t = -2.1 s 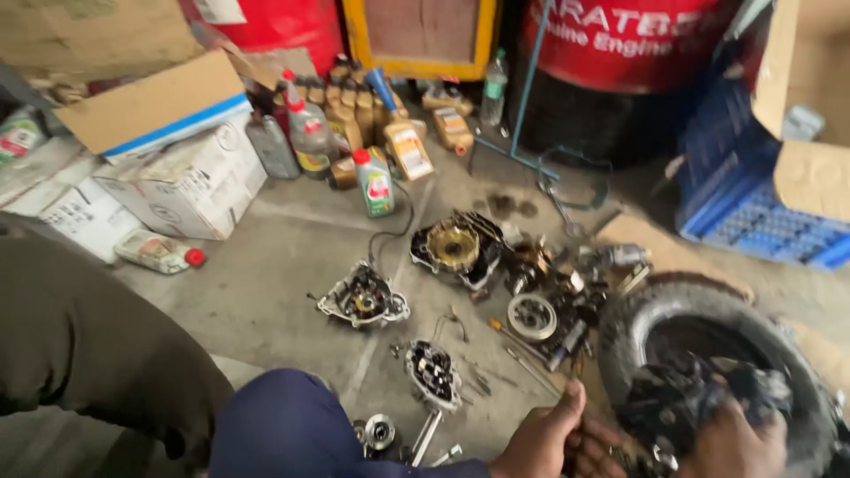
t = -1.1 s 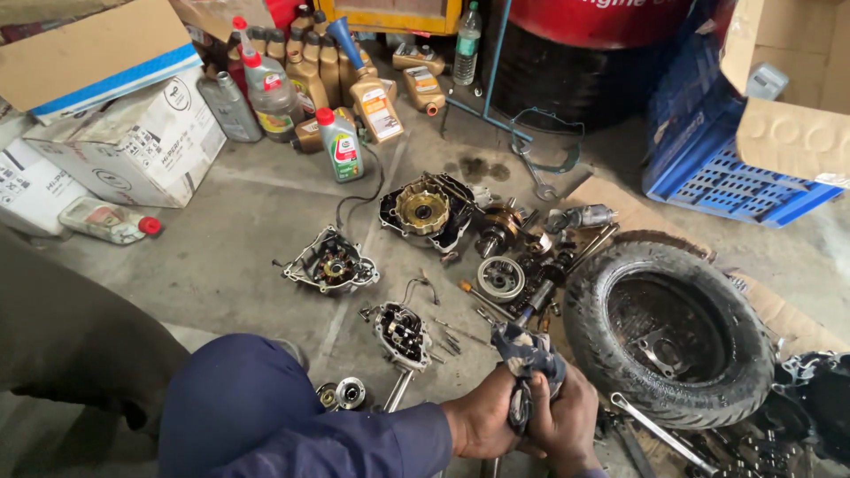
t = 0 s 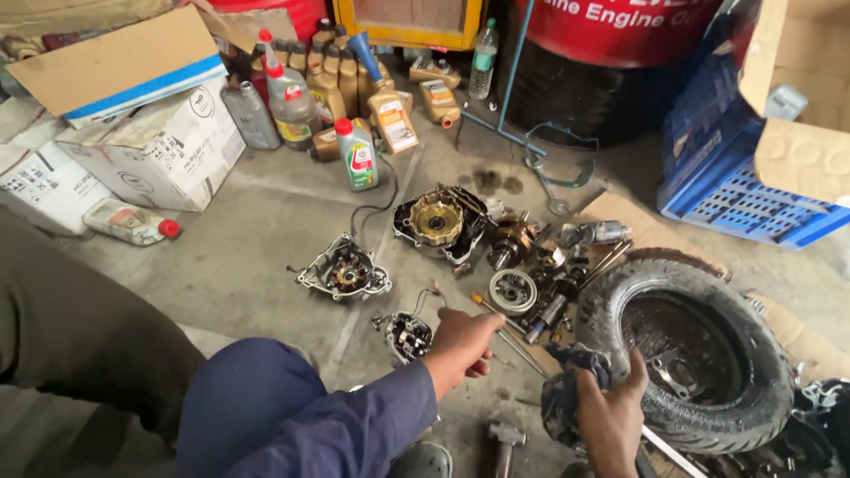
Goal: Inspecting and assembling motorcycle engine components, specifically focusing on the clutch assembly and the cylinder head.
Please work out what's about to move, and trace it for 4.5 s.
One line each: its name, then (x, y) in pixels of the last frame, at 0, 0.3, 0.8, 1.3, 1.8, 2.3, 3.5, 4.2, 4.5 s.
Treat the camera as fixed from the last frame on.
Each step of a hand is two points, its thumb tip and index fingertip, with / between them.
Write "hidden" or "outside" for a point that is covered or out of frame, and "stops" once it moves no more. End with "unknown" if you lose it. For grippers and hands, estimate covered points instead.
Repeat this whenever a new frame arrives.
dark greasy rag: (568, 392) (560, 396) (561, 401) (556, 399) (543, 408) (533, 445) (581, 397) (571, 391) (567, 387)
left hand: (496, 318)/(464, 326) (502, 324)/(477, 333) (524, 348)/(459, 312) (536, 344)/(503, 297) (540, 443)/(525, 347) (523, 442)/(535, 392) (510, 329)/(449, 280) (522, 371)/(479, 345) (517, 462)/(483, 437)
right hand: (583, 375)/(633, 361) (579, 373)/(591, 355) (577, 370)/(589, 365) (577, 372)/(589, 372) (538, 407)/(530, 383) (523, 443)/(515, 410) (556, 410)/(562, 402) (545, 393)/(553, 392) (553, 386)/(554, 380)

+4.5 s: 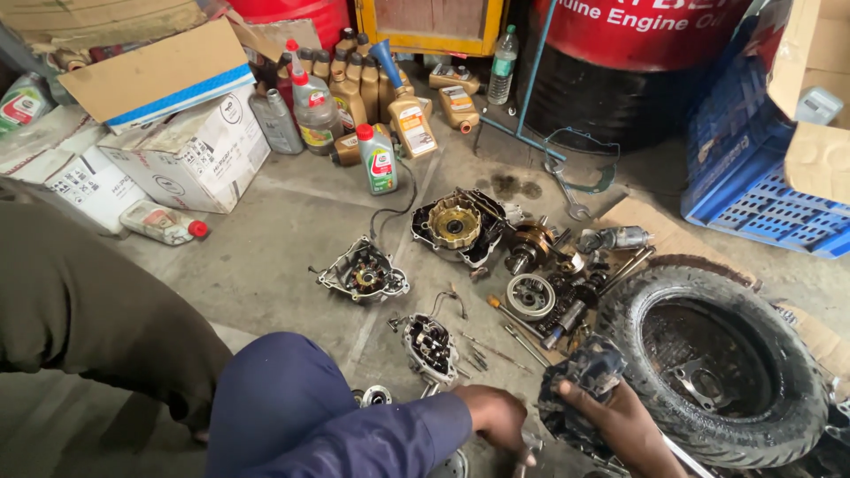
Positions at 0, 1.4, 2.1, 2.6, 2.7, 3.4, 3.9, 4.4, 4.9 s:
dark greasy rag: (579, 392) (607, 367) (537, 375) (594, 378) (567, 369) (559, 398) (499, 409) (522, 429) (545, 420)
left hand: (528, 467)/(493, 440) (527, 340)/(482, 324) (554, 436)/(559, 435) (509, 298)/(542, 328) (514, 301)/(557, 334) (560, 369)/(592, 385) (505, 308)/(517, 322) (563, 351)/(561, 339) (559, 338)/(530, 322)
right hand: (565, 390)/(567, 384) (590, 367)/(605, 358) (573, 377)/(557, 395) (623, 366)/(625, 364) (589, 358)/(597, 338) (587, 381)/(581, 386) (521, 390)/(501, 380) (543, 390)/(527, 391) (562, 393)/(538, 389)

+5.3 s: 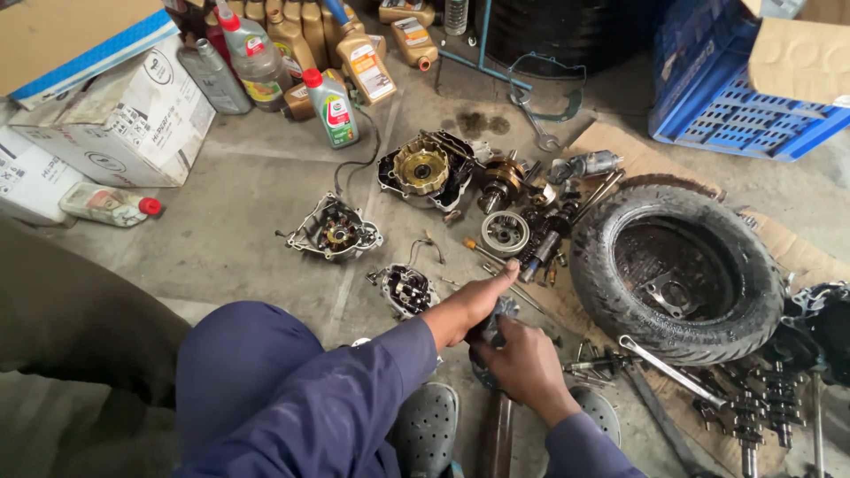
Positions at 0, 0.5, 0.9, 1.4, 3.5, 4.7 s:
dark greasy rag: (490, 335) (480, 330) (469, 344) (525, 396) (493, 477) (545, 387)
left hand: (515, 264)/(518, 298) (517, 289)/(504, 311) (493, 274)/(471, 294) (567, 350)/(561, 384) unknown
right hand: (477, 348)/(495, 340) (480, 368)/(485, 353) (489, 388)/(493, 368) (530, 429)/(550, 397) outside (575, 390)/(556, 392)

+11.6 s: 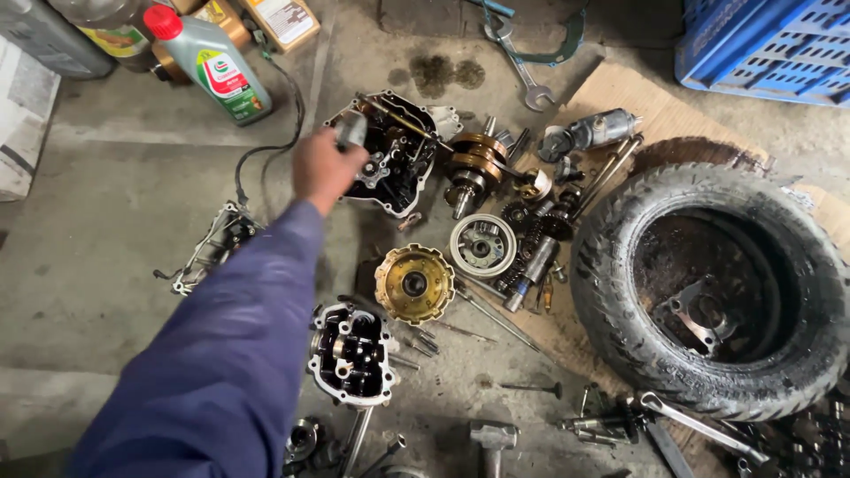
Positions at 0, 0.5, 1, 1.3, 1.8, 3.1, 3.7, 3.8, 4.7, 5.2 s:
silver clutch hub and plate assembly: (351, 133) (339, 137) (462, 307) outside hidden outside outside outside outside outside
left hand: (356, 154)/(338, 145) (295, 128)/(307, 127) (422, 312)/(424, 290) unknown

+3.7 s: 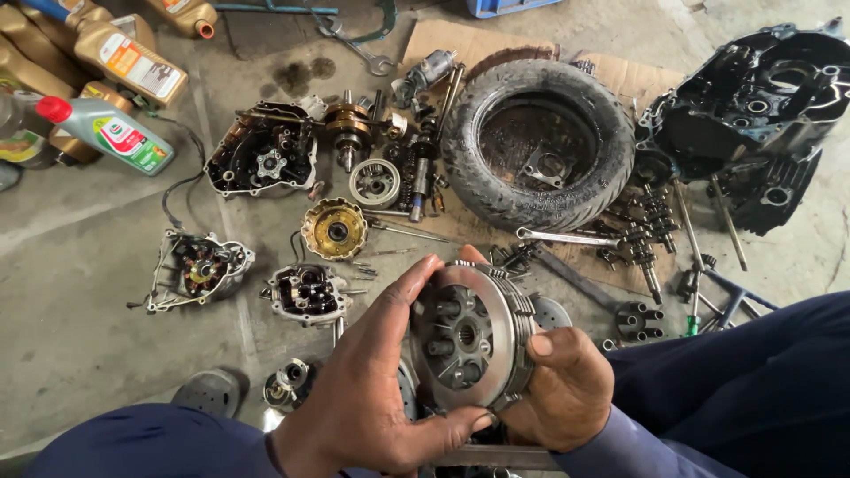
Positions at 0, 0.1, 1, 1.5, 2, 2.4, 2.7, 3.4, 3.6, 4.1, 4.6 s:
silver clutch hub and plate assembly: (470, 337) (469, 338) (456, 325) (434, 327) (428, 327) (424, 325) (423, 324) (423, 321) (423, 322) (420, 318) (414, 316)
left hand: (475, 419)/(423, 260) (474, 421)/(420, 261) (449, 418)/(426, 253) (359, 280)/(441, 266) (390, 292)/(434, 256) (395, 296)/(429, 249) (393, 299)/(429, 250) (398, 303)/(426, 246) (399, 304)/(427, 243) (389, 305)/(421, 241) (381, 298)/(420, 238)
right hand: (544, 336)/(457, 288) (540, 344)/(462, 264) (491, 367)/(472, 255) (420, 380)/(457, 269) (424, 381)/(462, 271) (422, 377)/(457, 267) (421, 377)/(459, 269) (415, 372)/(460, 267) (416, 373)/(460, 270) (413, 372)/(455, 269) (412, 369)/(453, 264)

